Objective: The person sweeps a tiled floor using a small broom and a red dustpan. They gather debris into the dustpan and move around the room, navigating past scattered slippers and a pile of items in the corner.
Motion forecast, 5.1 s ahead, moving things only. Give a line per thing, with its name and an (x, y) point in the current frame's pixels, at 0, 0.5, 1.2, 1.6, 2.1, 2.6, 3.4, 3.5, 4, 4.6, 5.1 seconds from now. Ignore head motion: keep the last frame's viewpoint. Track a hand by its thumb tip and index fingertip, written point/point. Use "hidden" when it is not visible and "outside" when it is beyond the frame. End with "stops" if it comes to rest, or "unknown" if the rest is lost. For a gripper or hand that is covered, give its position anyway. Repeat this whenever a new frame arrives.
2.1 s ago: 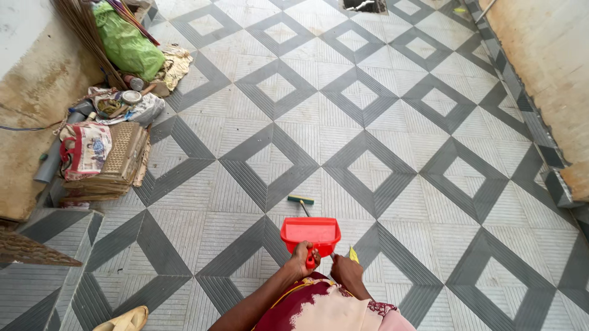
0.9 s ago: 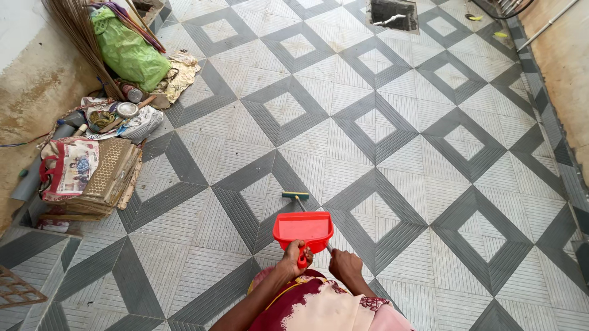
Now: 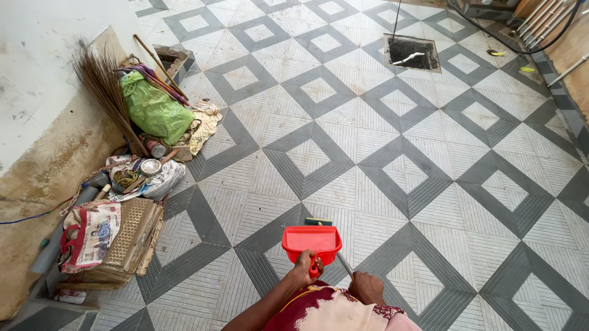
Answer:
red plastic dustpan: (311, 243) (314, 217) (334, 167) (332, 163) (306, 143) (281, 125) (235, 119) (232, 117) (229, 126) (210, 139) (198, 171)
small green-headed broom with metal handle: (318, 222) (321, 187) (331, 154) (325, 142) (293, 120) (259, 120) (214, 124) (211, 134) (194, 138) (200, 169) (180, 196)
left hand: (315, 252)/(316, 255) (317, 224)/(317, 227) (337, 176)/(338, 179) (337, 169)/(338, 171) (313, 147)/(314, 149) (287, 130)/(288, 131) (243, 119)/(246, 120) (241, 116)/(243, 117) (236, 123)/(238, 122) (218, 137)/(221, 135) (204, 167)/(207, 164)
right hand: (352, 277)/(356, 282) (346, 244)/(348, 245) (368, 198)/(370, 200) (362, 192)/(363, 190) (340, 152)/(339, 151) (314, 140)/(313, 138) (274, 111)/(274, 114) (270, 107)/(269, 110) (251, 108)/(244, 114) (240, 119)/(237, 124) (226, 152)/(218, 149)

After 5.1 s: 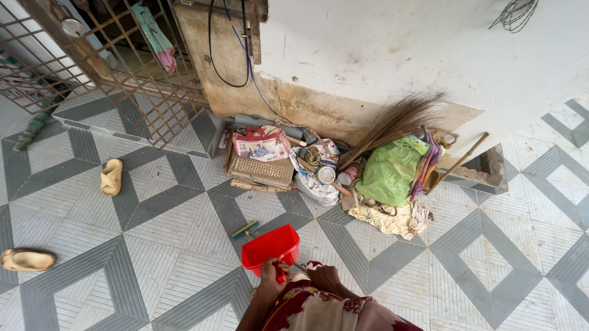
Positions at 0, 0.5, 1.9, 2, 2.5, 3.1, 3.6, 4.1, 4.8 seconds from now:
red plastic dustpan: (271, 248) (237, 250) (183, 224) (175, 225) (119, 237) (93, 234) (46, 206) (27, 200) outside
small green-headed broom with metal handle: (246, 230) (213, 213) (150, 220) (136, 220) (74, 224) (56, 217) (13, 200) outside outside
left hand: (277, 255)/(280, 258) (243, 254)/(244, 257) (195, 223)/(196, 223) (187, 223)/(187, 222) (132, 236)/(133, 237) (107, 235)/(106, 235) (61, 204)/(62, 204) (41, 199)/(42, 198) outside
right hand: (304, 278)/(310, 266) (265, 275)/(272, 253) (231, 211)/(231, 204) (219, 207)/(220, 206) (161, 216)/(161, 216) (141, 213)/(142, 205) (104, 182)/(104, 180) (67, 173)/(68, 173) outside

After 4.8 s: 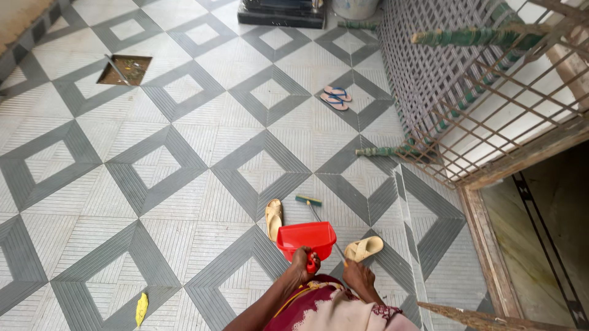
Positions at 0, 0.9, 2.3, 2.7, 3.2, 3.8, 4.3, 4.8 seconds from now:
red plastic dustpan: (306, 239) (323, 175) (311, 92) (306, 83) (312, 59) (320, 41) (321, 22) (307, 5)
small green-headed broom with metal handle: (308, 201) (318, 151) (314, 76) (308, 62) (309, 45) (313, 29) (312, 9) outside
left hand: (311, 247)/(311, 250) (326, 184)/(325, 186) (313, 98)/(314, 98) (309, 89)/(309, 90) (313, 65)/(315, 65) (323, 46)/(324, 46) (324, 27)/(324, 26) (310, 9)/(311, 9)
right hand: (347, 270)/(347, 266) (360, 195)/(358, 195) (338, 115)/(337, 117) (333, 103)/(334, 102) (341, 76)/(338, 77) (343, 57)/(343, 60) (338, 39)/(339, 41) (331, 20)/(331, 22)

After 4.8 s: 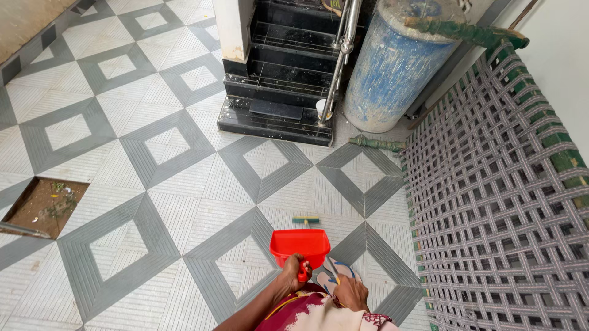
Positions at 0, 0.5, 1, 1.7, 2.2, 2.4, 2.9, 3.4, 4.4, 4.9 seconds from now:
red plastic dustpan: (300, 246) (306, 215) (327, 190) (326, 152) (306, 127) (298, 121) (284, 103) (285, 96) (230, 111) (197, 128)
small green-headed broom with metal handle: (306, 221) (310, 194) (313, 166) (305, 141) (279, 113) (273, 114) (260, 108) (252, 99) (258, 105) (185, 119)
left hand: (304, 255)/(305, 259) (313, 221)/(314, 224) (332, 198)/(333, 200) (330, 157)/(331, 157) (311, 133)/(313, 133) (304, 128)/(306, 129) (291, 108)/(294, 108) (292, 99)/(295, 98) (239, 109)/(241, 109) (207, 126)/(209, 125)
right hand: (340, 284)/(339, 280) (349, 250)/(350, 249) (359, 214)/(356, 213) (354, 179)/(352, 178) (337, 152)/(336, 152) (332, 144)/(331, 144) (324, 115)/(322, 116) (313, 102)/(308, 102) (273, 101)/(268, 102) (240, 113)/(236, 115)

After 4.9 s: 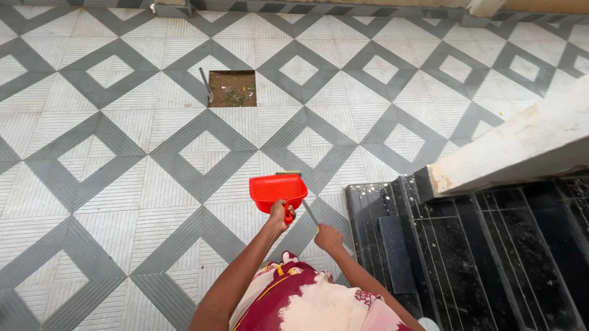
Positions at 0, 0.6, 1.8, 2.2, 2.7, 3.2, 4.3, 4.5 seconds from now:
red plastic dustpan: (278, 191) (260, 185) (219, 216) (185, 231) (146, 264) (136, 282) (53, 267) (44, 271)
small green-headed broom with metal handle: (288, 174) (296, 196) (254, 199) (218, 213) (120, 264) (88, 264) (12, 264) outside
left hand: (285, 200)/(287, 202) (268, 193)/(270, 195) (230, 213)/(234, 213) (196, 226)/(199, 227) (162, 257)/(165, 257) (152, 273)/(157, 272) (70, 258)/(73, 255) (60, 261)/(65, 259)
right hand: (320, 232)/(320, 226) (311, 213)/(309, 206) (271, 200)/(271, 201) (234, 213)/(234, 212) (203, 233)/(202, 232) (180, 249)/(174, 245) (113, 226)/(111, 223) (86, 226)/(88, 222)

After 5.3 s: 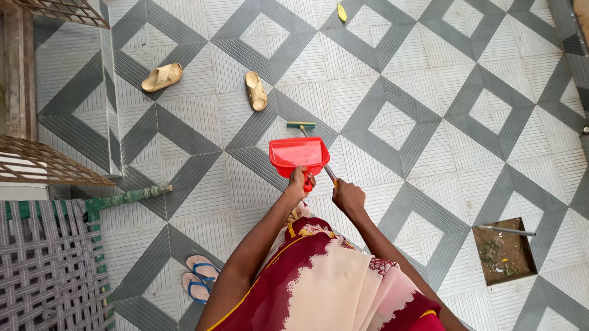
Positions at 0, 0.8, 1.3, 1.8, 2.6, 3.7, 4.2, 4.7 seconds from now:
red plastic dustpan: (299, 155) (298, 105) (307, 62) (300, 38) outside outside outside outside
small green-headed broom with metal handle: (301, 125) (299, 71) (304, 34) (294, 1) outside outside outside outside
left hand: (306, 166)/(307, 170) (306, 113)/(308, 116) (315, 71)/(318, 73) (308, 42)/(310, 46) outside outside outside outside
right hand: (336, 188)/(339, 184) (340, 134)/(344, 131) (338, 95)/(343, 94) (335, 60)/(339, 60) outside outside outside outside

